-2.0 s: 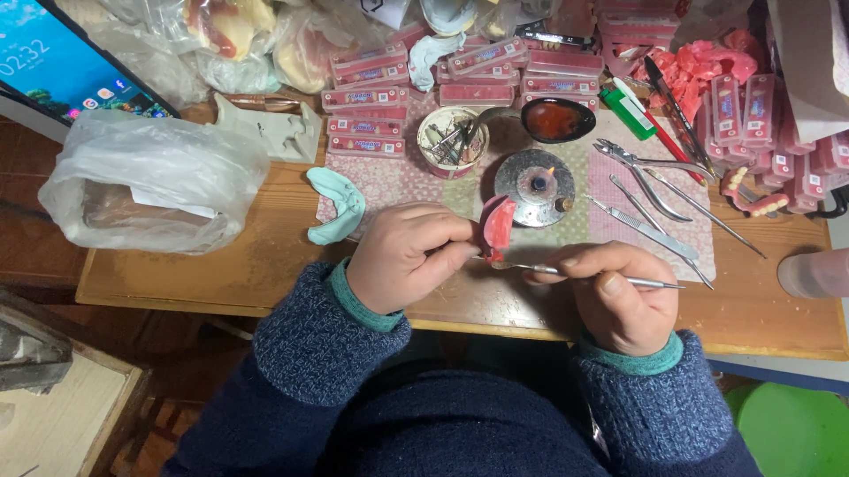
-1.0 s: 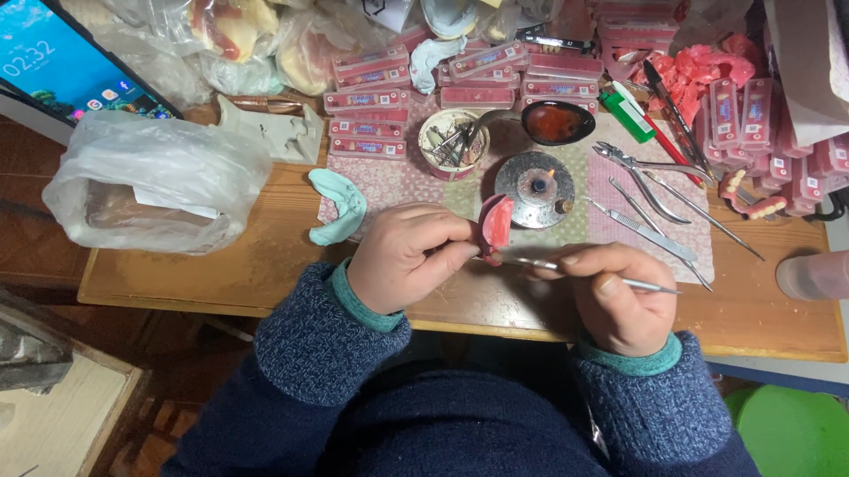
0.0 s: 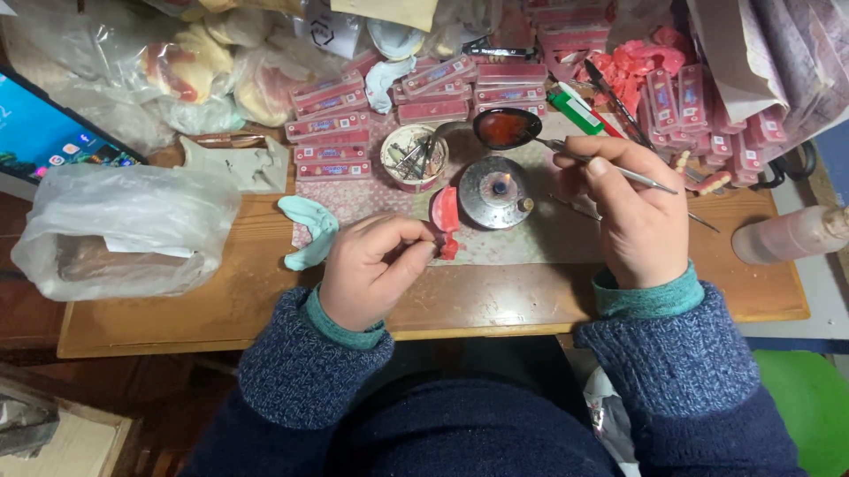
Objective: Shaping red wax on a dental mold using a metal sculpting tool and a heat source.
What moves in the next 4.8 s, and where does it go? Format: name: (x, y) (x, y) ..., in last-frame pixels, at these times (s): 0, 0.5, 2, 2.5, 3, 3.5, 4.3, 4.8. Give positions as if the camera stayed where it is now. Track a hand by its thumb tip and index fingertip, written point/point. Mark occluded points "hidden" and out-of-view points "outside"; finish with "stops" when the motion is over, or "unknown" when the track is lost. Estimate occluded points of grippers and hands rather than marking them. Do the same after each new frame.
red wax dental mold: (446, 221) (440, 221) (449, 258) (462, 209) (456, 210) stops
metal sculpting tool: (605, 164) (612, 171) (533, 252) (568, 210) stops
left hand: (430, 246)/(425, 240) (424, 245)/(422, 238) (429, 270)/(432, 230) (437, 204)/(466, 183) (428, 203)/(460, 183) (422, 203)/(453, 183) stops
right hand: (596, 166)/(576, 147) (611, 177)/(590, 156) (506, 248)/(506, 225) (573, 206)/(553, 197) stops

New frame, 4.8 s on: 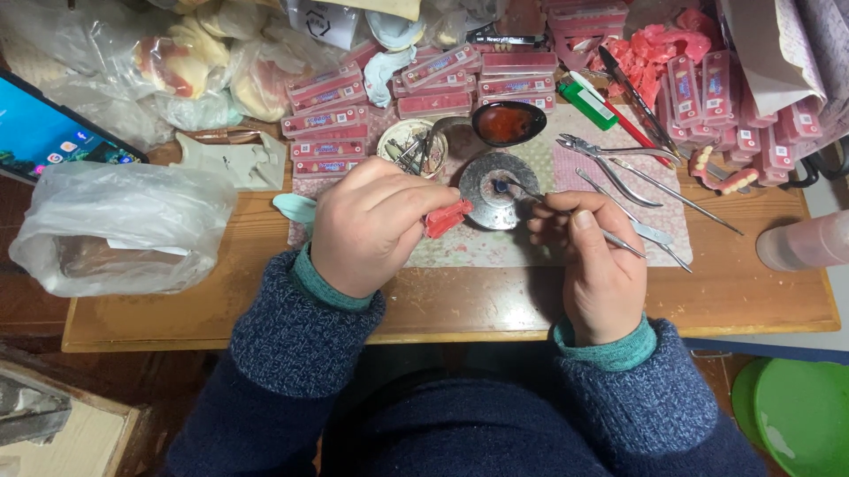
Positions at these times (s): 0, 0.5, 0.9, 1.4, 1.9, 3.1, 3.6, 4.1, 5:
metal sculpting tool: (570, 217) (569, 220) (545, 249) (545, 249) (544, 246) (548, 253) (549, 260) (548, 252) (545, 250)
right hand: (582, 214)/(556, 200) (578, 216)/(550, 202) (551, 255)/(523, 235) (551, 254)/(522, 235) (550, 250)/(522, 229) (556, 256)/(533, 238) (554, 266)/(530, 248) (554, 256)/(534, 240) (549, 254)/(527, 234)

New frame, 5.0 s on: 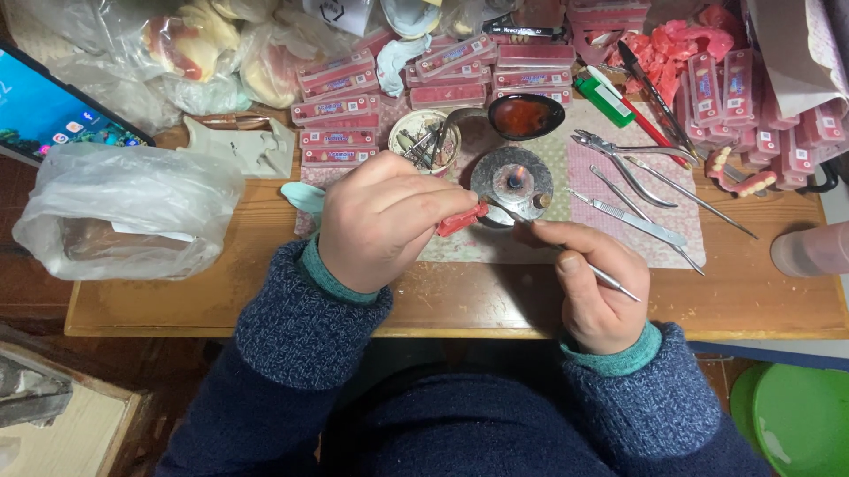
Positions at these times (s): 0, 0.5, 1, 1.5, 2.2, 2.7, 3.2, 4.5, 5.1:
red wax dental mold: (459, 219) (459, 218) (459, 219) (459, 220) (468, 225) (466, 218) (448, 221) (449, 239) (451, 240)
metal sculpting tool: (560, 248) (563, 254) (565, 262) (556, 262) (656, 169) (649, 172) (640, 217) (566, 265) (567, 265)
left hand: (442, 204)/(466, 196) (442, 204)/(466, 198) (439, 202)/(466, 194) (439, 205)/(466, 195) (434, 211)/(468, 194) (430, 203)/(466, 179) (435, 203)/(449, 168) (442, 223)/(458, 191) (442, 224)/(458, 193)
right hand: (564, 252)/(542, 231) (570, 258)/(547, 237) (571, 265)/(547, 245) (558, 267)/(539, 245) (658, 169)/(641, 146) (647, 175)/(627, 152) (625, 210)/(621, 194) (580, 267)/(553, 267) (580, 269)/(555, 266)

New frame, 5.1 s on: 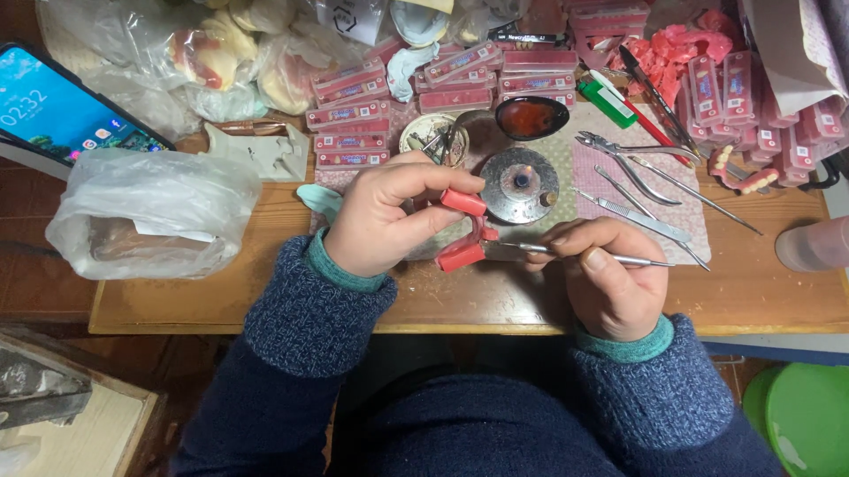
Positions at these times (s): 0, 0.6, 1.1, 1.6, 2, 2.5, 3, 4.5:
metal sculpting tool: (578, 253) (651, 159) (632, 170) (596, 191) stops
left hand: (456, 215)/(472, 184) (460, 210)/(453, 173) (454, 217)/(450, 198) (455, 209)/(461, 199) (453, 211)/(465, 204) (452, 209)/(463, 199) (455, 211)/(466, 206) (459, 213)/(469, 208)
right hand: (591, 256)/(567, 255) (653, 162)/(639, 143) (630, 172)/(617, 152) (610, 186)/(585, 175) (618, 184)/(588, 177) stops

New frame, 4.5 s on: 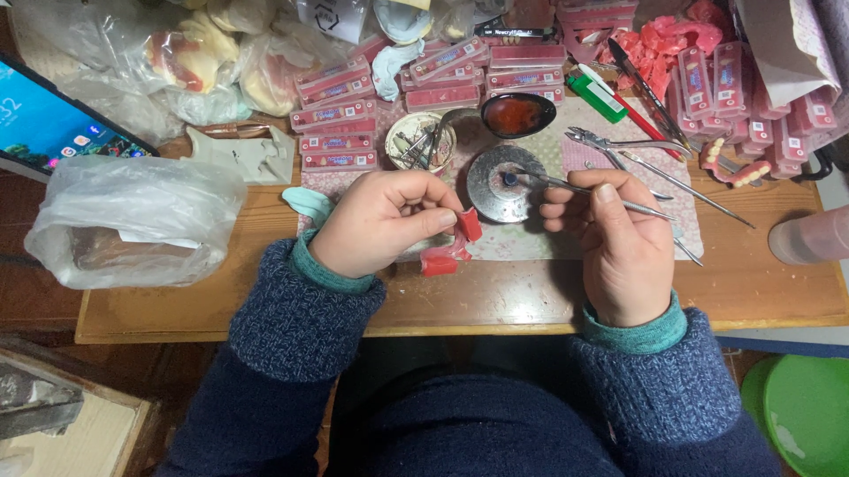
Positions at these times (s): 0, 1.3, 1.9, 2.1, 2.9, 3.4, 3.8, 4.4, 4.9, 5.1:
red wax dental mold: (454, 244) (454, 251) (454, 255) stops
metal sculpting tool: (588, 193) (565, 234) (567, 234) (569, 234) (581, 232) (577, 237) (562, 250) (582, 238) (583, 231) (576, 242)
left hand: (449, 217)/(459, 211) (453, 224)/(459, 222) (457, 230)/(461, 225) (456, 232)/(463, 227) (455, 237)/(463, 231) stops
right hand: (606, 187)/(581, 179) (583, 234)/(555, 226) (585, 231)/(559, 227) (589, 231)/(562, 226) (602, 229)/(573, 233) (592, 235)/(567, 237) (571, 251)/(551, 244) (602, 237)/(577, 240) (606, 232)/(581, 225) (592, 243)/(565, 237)

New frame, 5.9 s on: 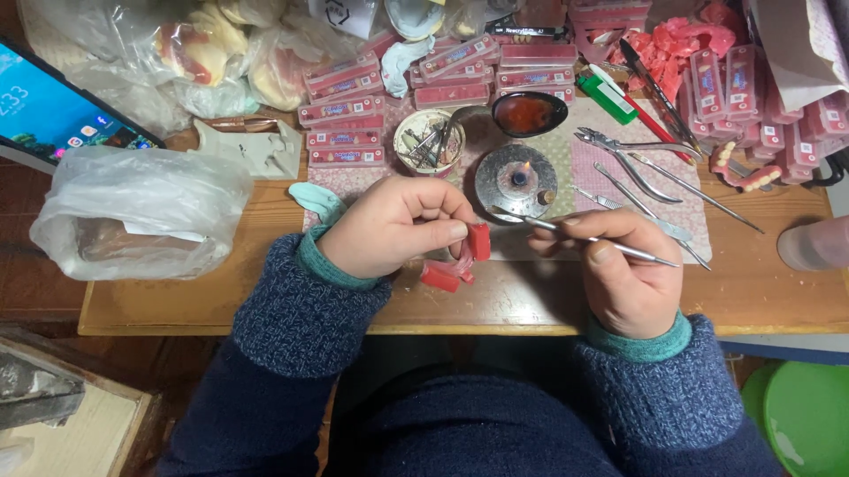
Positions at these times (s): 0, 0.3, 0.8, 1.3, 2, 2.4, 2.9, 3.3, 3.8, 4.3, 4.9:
red wax dental mold: (459, 257) (457, 256) (455, 254) (456, 251) (461, 241) (459, 247) (445, 236) (438, 227) (454, 235) (477, 230) (511, 188)
metal sculpting tool: (588, 238) (572, 249) (575, 246) (610, 234) (663, 171) (593, 261) (650, 185) (617, 175) (550, 238) (542, 242) (577, 203)
left hand: (461, 232)/(471, 233) (458, 230)/(471, 230) (457, 226)/(470, 229) (459, 223)/(472, 226) (463, 213)/(475, 204) (459, 220)/(469, 209) (446, 206)/(453, 198) (436, 202)/(446, 192) (455, 206)/(469, 209) (479, 218)/(485, 230) (487, 217)/(490, 202)
right hand: (597, 246)/(575, 233) (581, 263)/(561, 249) (590, 260)/(567, 251) (618, 248)/(592, 238) (667, 180)/(651, 154) (609, 280)/(581, 250) (657, 191)/(643, 166) (615, 183)/(602, 160) (536, 273)/(530, 255) (527, 270)/(531, 262) (517, 235)/(563, 201)

